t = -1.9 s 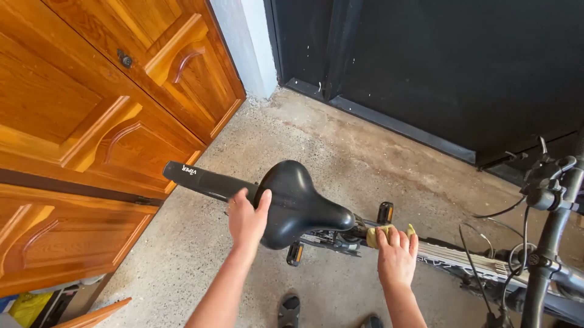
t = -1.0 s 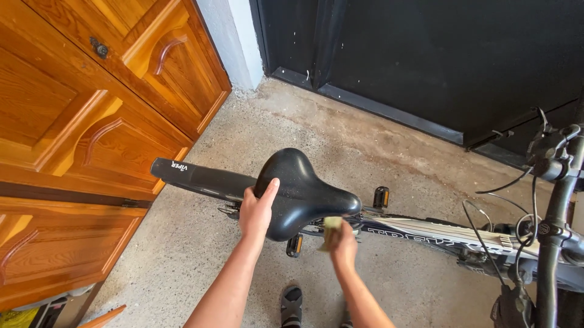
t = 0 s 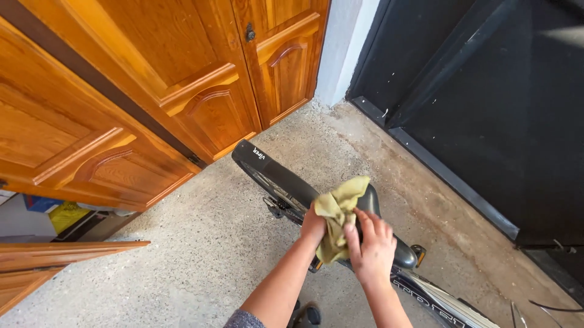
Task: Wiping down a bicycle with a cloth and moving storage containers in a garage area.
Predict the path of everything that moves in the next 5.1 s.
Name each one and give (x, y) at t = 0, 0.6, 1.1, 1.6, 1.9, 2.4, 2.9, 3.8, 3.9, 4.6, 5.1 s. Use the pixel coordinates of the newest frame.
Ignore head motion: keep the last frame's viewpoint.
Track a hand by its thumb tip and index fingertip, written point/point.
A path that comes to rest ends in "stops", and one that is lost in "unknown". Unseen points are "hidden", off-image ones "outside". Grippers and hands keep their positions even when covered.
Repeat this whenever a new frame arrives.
black and white bicycle: (406, 272) (391, 269) (384, 234) (357, 215) (350, 211) (357, 214) (397, 233) (350, 221) (346, 220) (351, 222) (352, 213)
yellow cloth: (339, 215) (324, 214) (300, 166) (293, 167) (255, 140) (311, 202) (281, 156) (287, 208) (295, 212) (302, 220) (239, 206)
left hand: (326, 202)/(327, 204) (320, 199)/(325, 197) (300, 162)/(304, 163) (300, 175)/(307, 163) (262, 148)/(265, 138) (320, 214)/(325, 210) (289, 152)/(290, 156) (282, 205)/(279, 207) (289, 211)/(291, 207) (295, 232)/(304, 220) (231, 204)/(239, 207)
right hand: (348, 227)/(357, 211) (356, 207)/(375, 198) (354, 200)/(376, 188) (362, 208)/(384, 195) (363, 206)/(384, 195) (362, 209)/(384, 194) (359, 198)/(381, 187) (358, 201)/(378, 190) (358, 202)/(377, 191) (368, 204)/(385, 193) (364, 198)/(382, 187)

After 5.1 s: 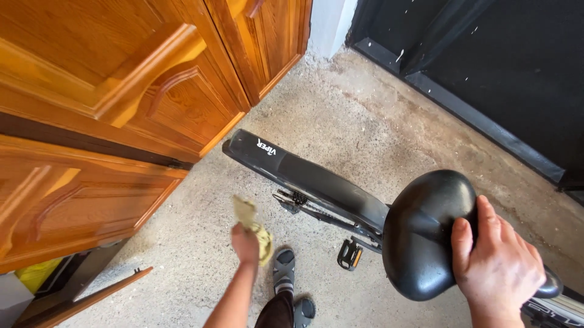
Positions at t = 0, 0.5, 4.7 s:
black and white bicycle: (443, 246) (548, 321) outside
yellow cloth: (254, 230) (330, 168) outside
left hand: (243, 230)/(255, 231) (323, 173)/(324, 165) outside
right hand: (464, 223)/(486, 198) (446, 238)/(474, 215) outside

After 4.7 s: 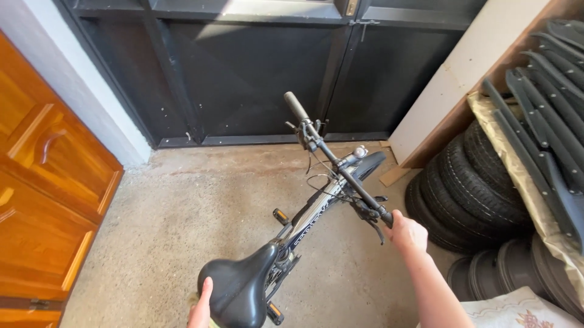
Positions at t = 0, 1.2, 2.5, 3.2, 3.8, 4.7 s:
black and white bicycle: (301, 228) (284, 222) (266, 221) (264, 220) (265, 222) (284, 239)
yellow cloth: (194, 305) (216, 315) (110, 264) (109, 212) (192, 204) (281, 232)
left hand: (210, 277)/(195, 310) (224, 272)/(212, 288) (116, 244)/(122, 248) (119, 201)/(124, 204) (196, 196)/(204, 194) (280, 233)/(284, 237)
right hand: (384, 229)/(395, 225) (243, 262)/(274, 271) (235, 255)/(261, 270) (248, 250)/(267, 271) (248, 251)/(270, 270) (244, 277)/(270, 298)

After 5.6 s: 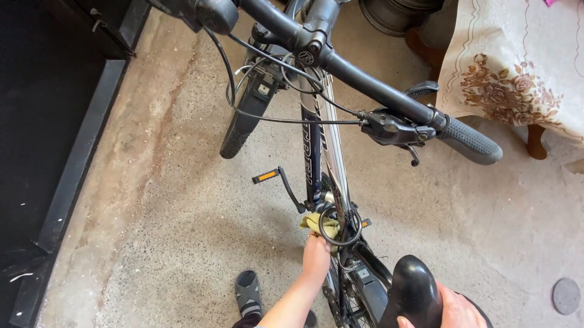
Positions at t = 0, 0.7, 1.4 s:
black and white bicycle: (342, 205) (340, 219) (339, 227)
yellow cloth: (319, 226) (301, 243) (313, 249)
left hand: (322, 243)/(329, 233) (307, 246)/(310, 251) (322, 266)/(325, 259)
right hand: (399, 317)/(429, 278) (397, 327)/(420, 286) outside/(427, 297)

